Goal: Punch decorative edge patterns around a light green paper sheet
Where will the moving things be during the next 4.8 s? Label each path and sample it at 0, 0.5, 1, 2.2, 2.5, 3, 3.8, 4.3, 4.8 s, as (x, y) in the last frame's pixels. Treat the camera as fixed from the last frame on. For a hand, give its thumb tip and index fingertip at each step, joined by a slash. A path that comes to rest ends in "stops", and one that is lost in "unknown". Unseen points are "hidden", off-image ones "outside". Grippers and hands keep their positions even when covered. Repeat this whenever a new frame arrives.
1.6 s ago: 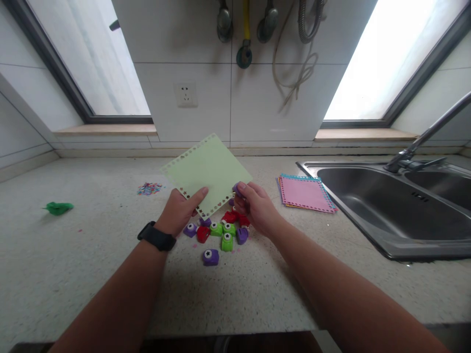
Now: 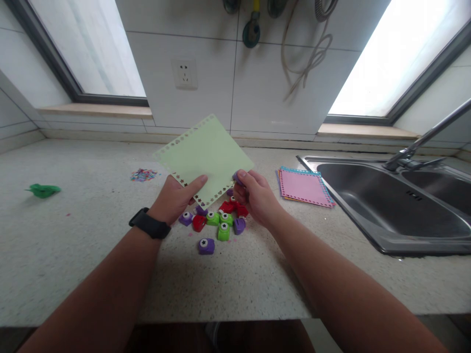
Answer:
light green paper sheet: (206, 160) (206, 160) (203, 157) (206, 163) (208, 164) (209, 163) (196, 157) stops
purple craft punch: (237, 177) (237, 178) (246, 173) (265, 211) stops
left hand: (208, 176)/(207, 164) (207, 178)/(205, 168) (204, 176)/(204, 171) (203, 174)/(207, 167) (205, 176)/(209, 169) (203, 176)/(208, 169) (194, 169)/(197, 161) stops
right hand: (238, 171)/(242, 183) (238, 171)/(243, 182) (248, 164)/(250, 179) (217, 201)/(216, 203) (220, 198)/(217, 199) (236, 184)/(234, 189) (244, 202)/(240, 194) (262, 200)/(253, 201) (264, 195)/(260, 197)

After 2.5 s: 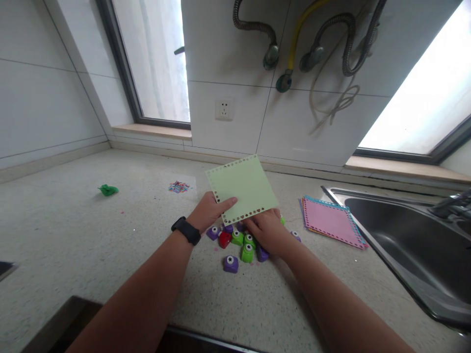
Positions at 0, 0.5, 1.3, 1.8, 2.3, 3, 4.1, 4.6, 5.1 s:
light green paper sheet: (241, 188) (241, 187) (231, 180) (230, 181) (231, 181) (235, 181) (231, 176) stops
purple craft punch: (296, 236) (296, 236) (296, 236) (296, 236) (296, 236) (286, 224) (301, 192) stops
left hand: (239, 199)/(240, 192) (237, 198)/(239, 192) (229, 191)/(229, 183) (230, 191)/(231, 184) (230, 192)/(230, 185) (233, 193)/(235, 190) (238, 197)/(235, 191) stops
right hand: (246, 219)/(243, 220) (262, 209)/(260, 213) (268, 227)/(265, 218) (286, 228)/(277, 228) (288, 223)/(284, 225) (286, 228)/(283, 225) (291, 204)/(301, 190) (290, 201)/(300, 190) (288, 203)/(295, 190)

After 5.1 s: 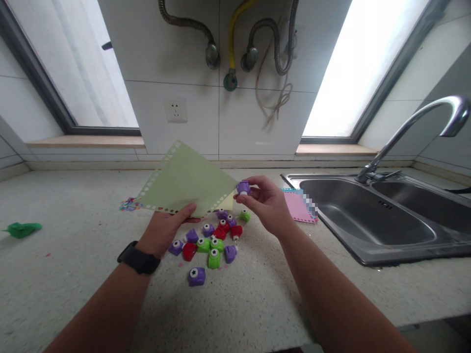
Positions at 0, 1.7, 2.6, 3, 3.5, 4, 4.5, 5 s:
light green paper sheet: (185, 182) hidden (195, 188) (194, 189) (192, 187) (196, 188) stops
purple craft punch: (243, 188) (232, 199) (230, 201) (230, 201) (236, 196) (234, 210) (231, 220) (229, 222)
right hand: (238, 199)/(245, 185) (233, 193)/(237, 204) (230, 194)/(236, 205) (229, 195)/(235, 203) (239, 188)/(240, 201) (231, 208)/(234, 217) (231, 215)/(239, 217) (229, 221)/(236, 226)

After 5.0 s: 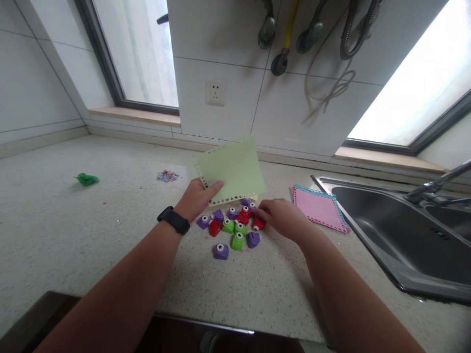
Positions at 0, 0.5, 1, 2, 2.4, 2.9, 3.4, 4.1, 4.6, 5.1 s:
light green paper sheet: (232, 172) (226, 166) (227, 169) (230, 171) (229, 171) (224, 164) (224, 163) (221, 164) (225, 168) (228, 167)
green craft punch: (228, 226) (228, 226) (228, 226) (228, 226) (229, 230) (260, 191) (282, 176) (277, 178) (266, 184) (264, 187)
left hand: (224, 182)/(227, 175) (220, 179)/(223, 172) (220, 179)/(225, 173) (220, 180)/(226, 174) (221, 179)/(226, 174) (222, 178)/(223, 177) (228, 185)/(223, 170) (229, 185)/(224, 175) (227, 187)/(224, 180) (232, 189)/(229, 182)
right hand: (256, 210)/(261, 217) (236, 219)/(235, 213) (223, 234)/(219, 222) (226, 227)/(233, 225) (225, 236)/(225, 227) (264, 186)/(269, 190) (278, 184)/(287, 172) (277, 186)/(281, 174) (274, 183)/(271, 182) (270, 185)/(265, 193)

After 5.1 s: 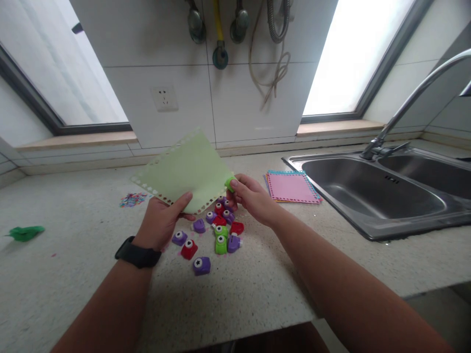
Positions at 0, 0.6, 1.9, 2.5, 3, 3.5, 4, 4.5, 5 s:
green craft punch: (230, 183) (230, 184) (230, 184) (230, 183) (235, 180) (233, 185) (212, 231) (208, 244) (210, 245)
left hand: (194, 196)/(192, 188) (195, 196)/(193, 186) (196, 196)/(193, 189) (196, 195)/(192, 182) (193, 194)/(188, 183) (185, 190)/(182, 187) (179, 188)/(181, 181) (181, 189)/(184, 183) (176, 186)/(178, 180)
right hand: (231, 180)/(230, 189) (229, 180)/(231, 189) (229, 180)/(231, 189) (229, 180)/(232, 189) (235, 175)/(236, 184) (231, 184)/(230, 189) (205, 244)/(203, 230) (200, 242)/(200, 241) (219, 206)/(214, 206)

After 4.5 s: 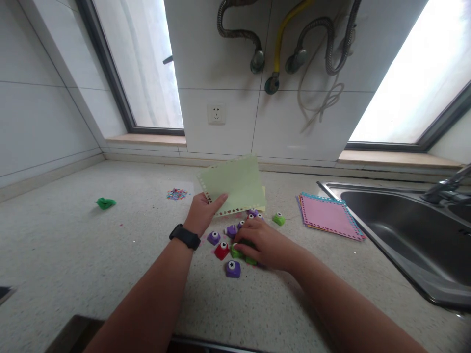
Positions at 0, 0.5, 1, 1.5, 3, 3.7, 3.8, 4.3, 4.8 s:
light green paper sheet: (232, 185) (229, 182) (224, 181) (226, 182) (228, 179) (223, 175) stops
red craft punch: (222, 251) (222, 251) (222, 251) (227, 239) (282, 188) (277, 195) (272, 199) (266, 205) (265, 205)
right hand: (237, 248)/(235, 246) (257, 218)/(251, 218) (250, 228)/(245, 224) (228, 242)/(226, 238) (284, 193)/(285, 185) (280, 200)/(281, 191) (274, 205)/(278, 195) (267, 212)/(270, 201) (267, 213)/(269, 203)

